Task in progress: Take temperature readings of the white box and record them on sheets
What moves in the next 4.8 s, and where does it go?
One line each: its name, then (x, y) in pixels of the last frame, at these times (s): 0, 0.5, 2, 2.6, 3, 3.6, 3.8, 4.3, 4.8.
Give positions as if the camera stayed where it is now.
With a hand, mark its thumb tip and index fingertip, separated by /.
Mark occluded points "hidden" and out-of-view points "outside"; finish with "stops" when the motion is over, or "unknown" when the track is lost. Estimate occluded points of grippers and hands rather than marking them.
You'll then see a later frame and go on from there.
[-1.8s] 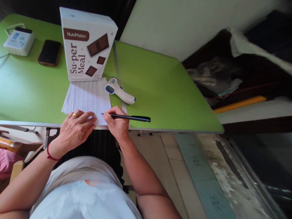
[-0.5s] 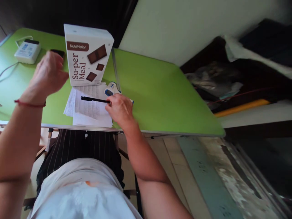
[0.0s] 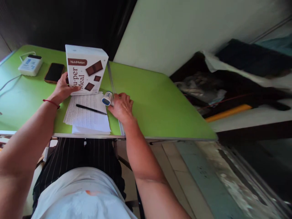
white Super Meal box: (86, 72) (95, 73) (96, 75) (96, 74) (96, 75) (96, 74) (94, 72) (87, 71) (87, 72)
white and blue infrared thermometer: (111, 100) (108, 100) (102, 104) (101, 104) (101, 104) (101, 104) (102, 102) (113, 99) (110, 101)
left hand: (81, 90)/(74, 76) (90, 87)/(86, 85) (90, 93)/(84, 87) (90, 93)/(85, 86) (90, 93)/(85, 86) (91, 92)/(85, 86) (89, 90)/(84, 85) (81, 89)/(72, 77) (78, 92)/(70, 77)
right hand: (109, 106)/(109, 100) (105, 99)/(100, 99) (97, 104)/(97, 110) (95, 104)/(96, 110) (94, 104)/(96, 111) (96, 104)/(98, 111) (96, 102)/(97, 106) (109, 105)/(114, 96) (109, 105)/(110, 100)

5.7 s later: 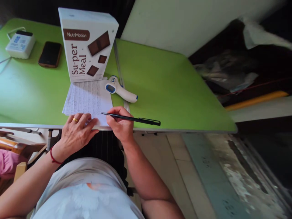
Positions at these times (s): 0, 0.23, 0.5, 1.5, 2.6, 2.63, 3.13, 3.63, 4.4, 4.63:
black pen: (131, 119) (125, 118) (123, 119) (124, 118) (125, 118) (125, 118) (129, 119) stops

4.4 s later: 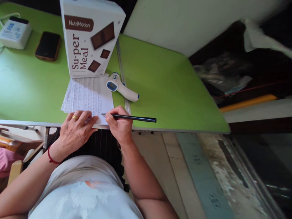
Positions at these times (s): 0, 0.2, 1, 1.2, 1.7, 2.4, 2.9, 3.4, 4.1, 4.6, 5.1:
white Super Meal box: (90, 40) (90, 40) (87, 41) (87, 42) (103, 48) (105, 48) (105, 47) (106, 46) (95, 37) (91, 40) (94, 43)
white and blue infrared thermometer: (122, 89) (122, 89) (122, 89) (116, 84) (113, 85) (109, 89) (109, 89) (108, 89) (126, 79) (118, 83) (126, 87)
black pen: (130, 117) (131, 117) (97, 88) (97, 88) (97, 88) (97, 88) (97, 88) (97, 88) (97, 88) (97, 88) (103, 86)
right hand: (107, 113)/(109, 118) (108, 113)/(109, 118) (111, 94)/(109, 89) (113, 92)/(116, 84) (106, 87)/(103, 94) (99, 91)/(97, 96) (99, 91)/(97, 96) (99, 92)/(97, 97) (118, 90)/(124, 78) (114, 90)/(112, 85) (110, 95)/(109, 96)

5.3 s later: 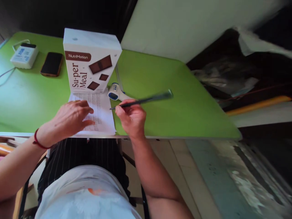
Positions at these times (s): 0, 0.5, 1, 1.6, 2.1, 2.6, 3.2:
black pen: (141, 101) (129, 129) (125, 131) (125, 131) (125, 131) (126, 132) (129, 132)
left hand: (90, 118)/(89, 114) (97, 132)/(96, 129) stops
right hand: (116, 107)/(117, 108) (106, 124)/(107, 129) (104, 126)/(105, 131) (104, 126)/(105, 131) (104, 126)/(106, 132) (105, 125)/(106, 131) (107, 126)/(109, 131)

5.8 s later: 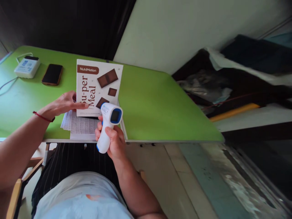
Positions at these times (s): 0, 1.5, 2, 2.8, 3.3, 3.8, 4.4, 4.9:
white Super Meal box: (98, 88) (97, 85) (86, 80) (88, 81) stops
white and blue infrared thermometer: (107, 125) (106, 122) (115, 107) (117, 110) stops
black pen: hidden hidden (92, 116) (105, 107) (130, 131) (121, 131) stops
left hand: (88, 107)/(87, 101) (86, 106)/(85, 95) (78, 100)/(74, 85) (86, 136)/(91, 135) (90, 133)/(96, 132) (97, 142)/(100, 134) (97, 142)/(97, 133) (97, 141)/(96, 132)
right hand: (102, 127)/(98, 120) (101, 122)/(98, 123) (115, 113)/(116, 105) (110, 117)/(110, 118) (106, 125)/(107, 124) (101, 126)/(104, 131) stops

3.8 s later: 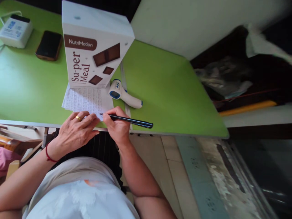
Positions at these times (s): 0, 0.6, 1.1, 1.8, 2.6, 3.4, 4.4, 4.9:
white Super Meal box: (94, 49) (94, 49) (94, 49) (94, 49) (94, 49) (94, 49) (94, 53) (94, 55)
white and blue infrared thermometer: (125, 96) (125, 96) (125, 96) (125, 96) (125, 96) (125, 96) (114, 92) (137, 87)
black pen: (127, 119) (124, 119) (124, 118) (124, 119) (127, 119) (126, 118) (93, 101) (93, 101)
right hand: (104, 113)/(106, 118) (102, 113)/(105, 119) (104, 113)/(106, 118) (104, 113)/(106, 118) (106, 112)/(108, 118) (105, 112)/(107, 117) (114, 99)/(110, 89) (124, 94)/(122, 89)

